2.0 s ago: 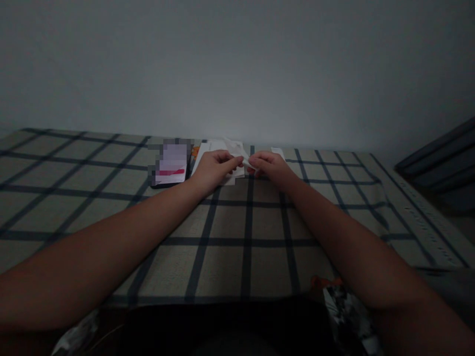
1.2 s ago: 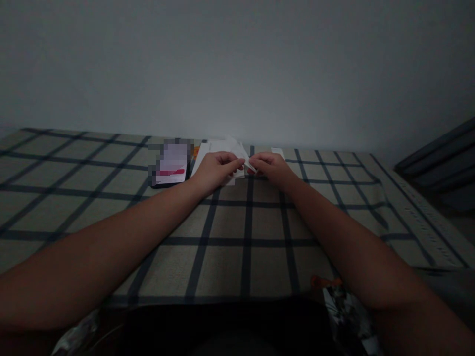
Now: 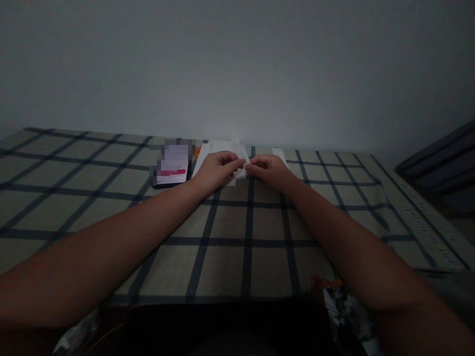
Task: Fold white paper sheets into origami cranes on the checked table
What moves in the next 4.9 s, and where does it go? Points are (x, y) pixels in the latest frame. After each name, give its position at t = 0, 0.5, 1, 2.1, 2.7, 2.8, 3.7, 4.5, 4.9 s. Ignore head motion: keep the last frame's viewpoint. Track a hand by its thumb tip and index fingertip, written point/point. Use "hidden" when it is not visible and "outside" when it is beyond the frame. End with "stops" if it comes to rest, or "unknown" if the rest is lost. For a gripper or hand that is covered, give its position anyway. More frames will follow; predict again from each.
left hand: (246, 161)/(239, 168) (242, 156)/(237, 164) (238, 151)/(237, 163) (247, 162)/(242, 167) (245, 161)/(242, 167) (245, 160)/(241, 167) (248, 163)/(242, 167) (245, 158)/(240, 163) (247, 163)/(240, 167)

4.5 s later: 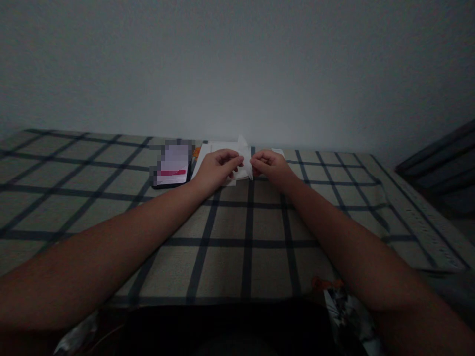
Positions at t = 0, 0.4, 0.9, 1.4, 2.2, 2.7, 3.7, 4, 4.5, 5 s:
white paper origami crane: (246, 158) (247, 162) (247, 163) (246, 168) (239, 178) (241, 167) (243, 164) (244, 167) stops
left hand: (245, 159)/(241, 164) (247, 164)/(241, 167) (247, 165)/(240, 166) (246, 164)/(241, 165) (244, 162)/(239, 165) (243, 162)/(240, 153) (244, 166)/(242, 158) (241, 165)/(241, 162) (243, 163)/(241, 160) (242, 163)/(243, 157)
right hand: (249, 161)/(253, 165) (247, 165)/(252, 166) (247, 166)/(253, 166) (248, 163)/(252, 168) (241, 168)/(242, 169) (246, 159)/(251, 155) (247, 164)/(249, 162) (248, 165)/(248, 163) (245, 165)/(244, 161) (246, 164)/(243, 159)

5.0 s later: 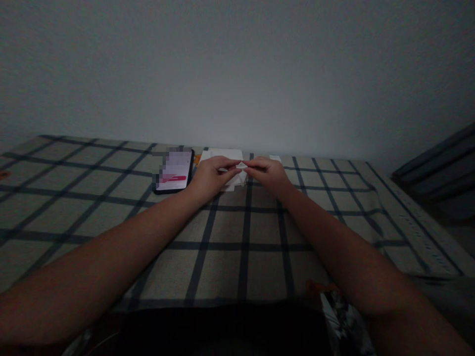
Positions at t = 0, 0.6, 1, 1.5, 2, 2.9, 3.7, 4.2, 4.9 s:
left hand: (241, 170)/(242, 164) (243, 174)/(240, 177) (243, 171)/(238, 176) (241, 166)/(235, 164) (245, 170)/(239, 169) (237, 168)/(238, 166) (245, 177)/(242, 173) stops

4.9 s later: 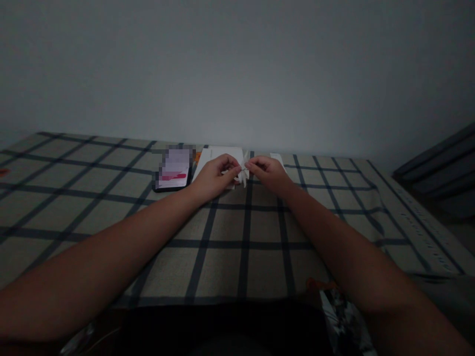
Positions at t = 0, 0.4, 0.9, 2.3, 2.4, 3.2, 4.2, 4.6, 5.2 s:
white paper origami crane: (243, 171) (241, 174) (239, 177) (240, 172) (241, 170) (240, 175) (238, 178) (235, 183) (234, 179)
left hand: (243, 169)/(238, 169) (244, 169)/(238, 172) (240, 174)/(240, 160) (242, 170)/(239, 167) (239, 169)/(239, 166) (244, 173)/(241, 169) (245, 174)/(244, 180) (245, 180)/(244, 190) (246, 177)/(246, 181)
right hand: (245, 165)/(246, 172) (243, 170)/(244, 172) (241, 173)/(242, 166) (243, 167)/(250, 164) (242, 167)/(249, 164) (242, 170)/(249, 171) (247, 170)/(244, 168) (247, 177)/(241, 176) (244, 170)/(244, 174)

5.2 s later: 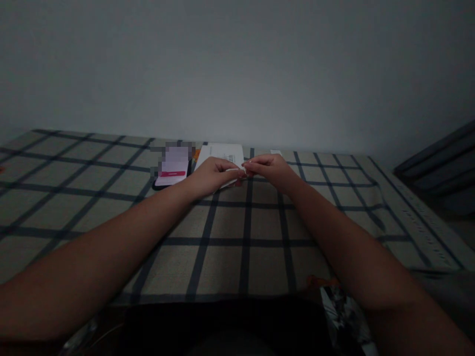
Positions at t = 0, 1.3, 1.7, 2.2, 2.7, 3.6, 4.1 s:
white paper origami crane: (235, 176) (234, 179) (235, 178) (237, 176) (240, 170) (239, 170) (243, 163)
left hand: (247, 173)/(246, 178) (244, 171)/(245, 178) (247, 170)/(247, 173) (246, 168)/(244, 168) (242, 163)/(242, 164) (239, 162)/(240, 165) (240, 163)/(242, 151)
right hand: (245, 166)/(244, 171) (247, 170)/(244, 172) (248, 170)/(247, 168) (249, 166)/(250, 168) (248, 166)/(245, 166) (242, 167)/(249, 172) (255, 154)/(257, 154)

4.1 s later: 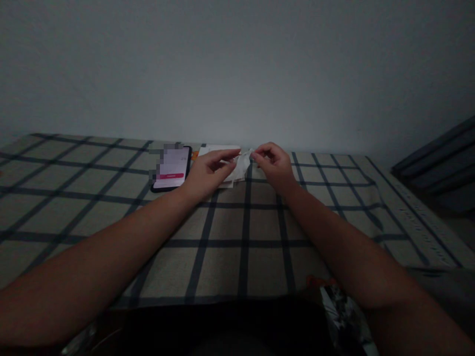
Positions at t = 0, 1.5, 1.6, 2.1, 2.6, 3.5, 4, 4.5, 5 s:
white paper origami crane: (241, 164) (241, 174) (240, 174) (240, 172) (238, 169) (237, 171) (238, 174) stops
left hand: (238, 164)/(241, 153) (235, 168)/(242, 164) (234, 168)/(241, 164) (237, 169)/(240, 165) (237, 169)/(240, 156) (239, 174)/(240, 163) (239, 167)/(241, 164) (238, 171)/(240, 163) (240, 171)/(240, 165)
right hand: (253, 155)/(255, 155) (249, 168)/(243, 169) (249, 168)/(242, 168) (244, 167)/(243, 164) (241, 167)/(243, 163) (241, 168)/(242, 165) (243, 165)/(243, 164) (245, 167)/(240, 161) (244, 167)/(239, 162)

